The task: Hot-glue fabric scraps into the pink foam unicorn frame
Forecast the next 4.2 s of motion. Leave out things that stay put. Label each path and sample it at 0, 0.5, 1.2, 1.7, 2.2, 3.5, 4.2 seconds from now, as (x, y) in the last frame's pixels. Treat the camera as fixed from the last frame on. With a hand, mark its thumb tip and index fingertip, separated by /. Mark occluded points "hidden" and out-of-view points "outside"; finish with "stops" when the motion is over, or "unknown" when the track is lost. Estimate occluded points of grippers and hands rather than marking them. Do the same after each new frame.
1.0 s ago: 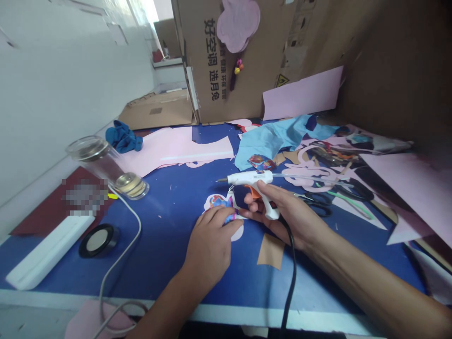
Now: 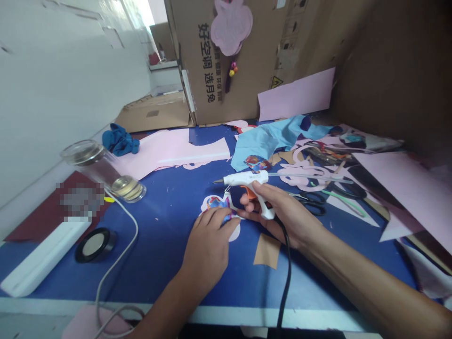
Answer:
white hot glue gun: (253, 182) (252, 181) (280, 198) (274, 205) stops
right hand: (250, 183)/(247, 192) (248, 183)/(246, 196) (276, 202)/(277, 225) (269, 212)/(276, 235) (265, 212)/(275, 234) (267, 214)/(278, 235) (268, 214)/(281, 236)

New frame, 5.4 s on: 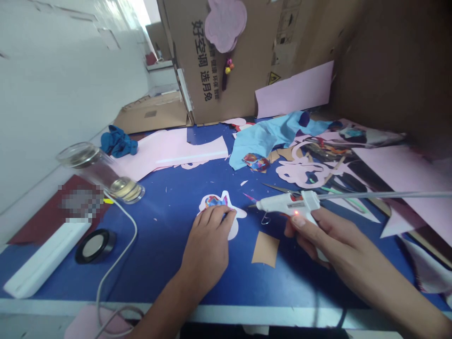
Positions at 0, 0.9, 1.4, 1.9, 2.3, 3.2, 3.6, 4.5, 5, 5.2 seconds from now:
white hot glue gun: (297, 206) (308, 205) (310, 204) (307, 205) (308, 206) (309, 207) (307, 207) stops
left hand: (219, 233)/(238, 215) (221, 231)/(238, 226) (239, 236)/(241, 228) (219, 232)/(234, 221) (213, 227)/(230, 213) (207, 214)/(225, 202) (206, 223)/(227, 210) (207, 225)/(230, 208) (215, 230)/(237, 216) (219, 233)/(242, 222)
right hand: (290, 212)/(291, 236) (301, 212)/(295, 232) (303, 210)/(296, 230) (302, 212)/(296, 231) stops

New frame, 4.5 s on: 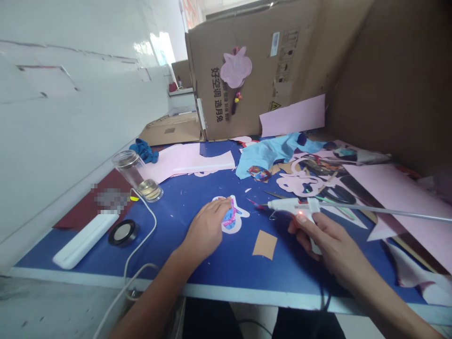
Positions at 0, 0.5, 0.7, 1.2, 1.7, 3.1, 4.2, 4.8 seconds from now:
left hand: (216, 221)/(236, 208) (223, 226)/(242, 215) (225, 229)/(246, 221) (225, 224)/(244, 215) (205, 202)/(217, 189) (221, 219)/(228, 209) (223, 225)/(238, 217) (212, 216)/(227, 205)

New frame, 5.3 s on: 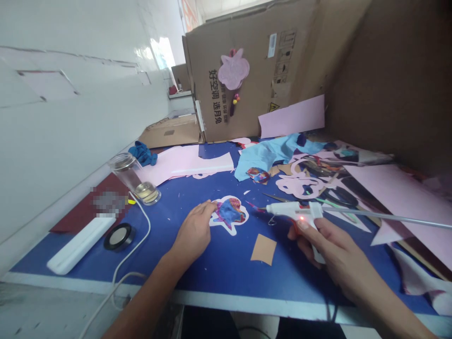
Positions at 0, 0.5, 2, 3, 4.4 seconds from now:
white hot glue gun: (301, 213) (302, 213) (300, 213) (283, 184) (260, 187)
left hand: (202, 220)/(219, 205) (215, 225)/(231, 211) (219, 212)/(237, 204) (221, 205)/(228, 205) (224, 212)/(238, 212)
right hand: (297, 218)/(293, 236) (296, 218)/(293, 236) (293, 219)/(293, 236) (269, 197)/(284, 208) (253, 197)/(252, 190)

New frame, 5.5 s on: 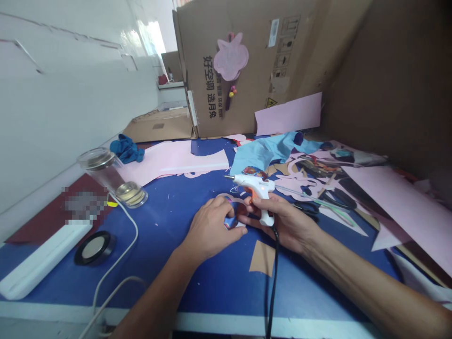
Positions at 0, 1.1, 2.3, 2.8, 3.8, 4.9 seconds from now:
white hot glue gun: (259, 188) (281, 192) (253, 218) (251, 218) (254, 219) (262, 218)
left hand: (240, 228)/(233, 222) (225, 213)/(228, 219) stops
right hand: (250, 199)/(251, 195) (270, 198)/(273, 214) (250, 230)/(257, 242) (249, 228)/(254, 240) (251, 230)/(254, 240) (259, 227)/(260, 237)

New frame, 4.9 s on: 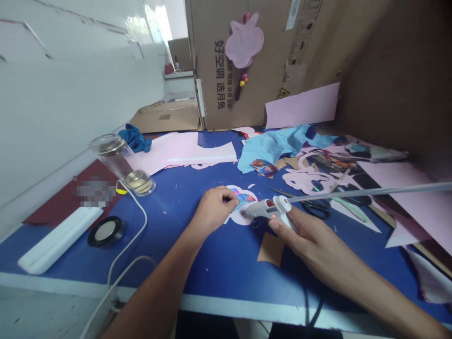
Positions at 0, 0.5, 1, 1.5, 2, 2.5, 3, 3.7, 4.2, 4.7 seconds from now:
white hot glue gun: (273, 209) (277, 210) (279, 210) (287, 213) (328, 211) stops
left hand: (234, 202)/(237, 206) (234, 202)/(237, 206) (234, 202)/(237, 206) (239, 199)/(238, 207) (231, 206)/(239, 206) (231, 209)/(242, 206) (240, 202)/(237, 183) (246, 205)/(237, 184) (234, 201)/(226, 180) (235, 200)/(231, 181)
right hand: (270, 218)/(269, 227) (273, 218)/(282, 234) (274, 220)/(278, 232) (280, 223)/(290, 242) (318, 221)/(315, 240) (323, 216)/(320, 237) (317, 218)/(316, 238) (319, 217)/(318, 238) (317, 218)/(317, 238) (321, 218)/(314, 235)

